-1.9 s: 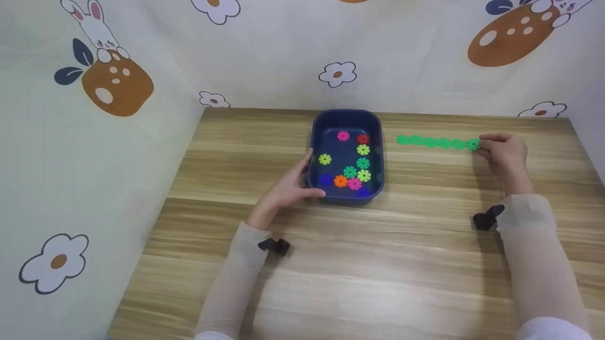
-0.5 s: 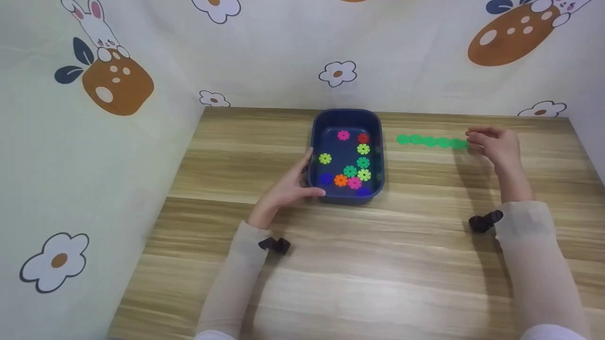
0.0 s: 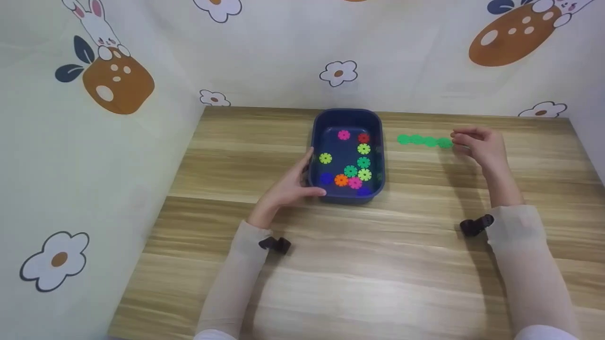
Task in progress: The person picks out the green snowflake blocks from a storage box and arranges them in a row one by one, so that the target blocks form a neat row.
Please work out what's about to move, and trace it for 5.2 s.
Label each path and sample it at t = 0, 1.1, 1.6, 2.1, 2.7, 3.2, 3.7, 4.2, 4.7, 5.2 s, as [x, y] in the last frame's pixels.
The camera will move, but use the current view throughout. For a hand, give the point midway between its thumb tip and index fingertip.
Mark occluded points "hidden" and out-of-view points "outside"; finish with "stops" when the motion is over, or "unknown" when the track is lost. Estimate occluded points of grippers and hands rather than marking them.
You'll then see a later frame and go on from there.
green snowflake block: [351, 171] [351, 171] [351, 171] [351, 171] [348, 170] [337, 175] [333, 175] [333, 162] [359, 141] [411, 125]
right hand: [450, 136] [401, 131] [365, 136] [335, 162] [344, 172] [335, 176] [331, 174] [331, 158] [359, 138] [413, 123]

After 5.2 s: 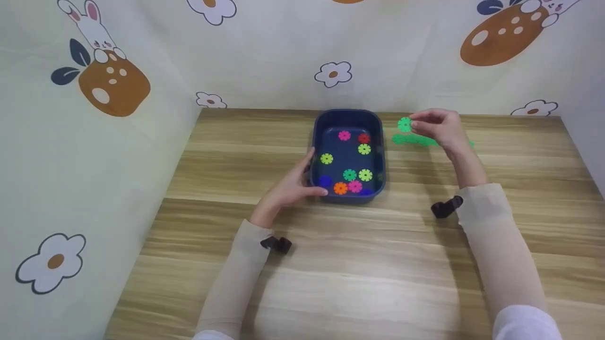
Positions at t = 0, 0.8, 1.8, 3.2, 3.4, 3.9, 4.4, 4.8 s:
green snowflake block: [405, 125] [475, 130] [481, 144] hidden hidden [480, 145] stops
right hand: [407, 123] [478, 131] [483, 145] [460, 127] [447, 127] [414, 131] [375, 148] [347, 160]

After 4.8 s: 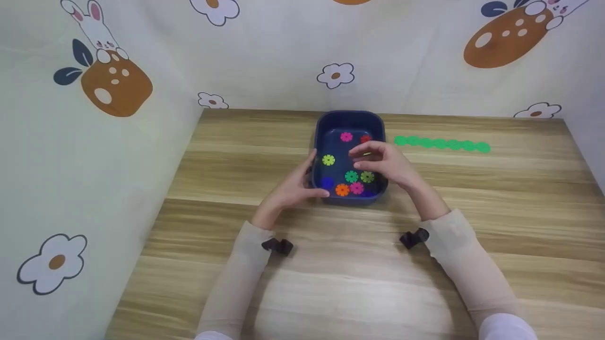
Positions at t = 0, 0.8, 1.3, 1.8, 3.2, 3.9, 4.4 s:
green snowflake block: [352, 177] [345, 179] [339, 182] [334, 174] [443, 119] [481, 129] [500, 140]
right hand: [349, 161] [341, 179] [335, 184] [330, 173] [441, 118] [483, 130] [498, 139]

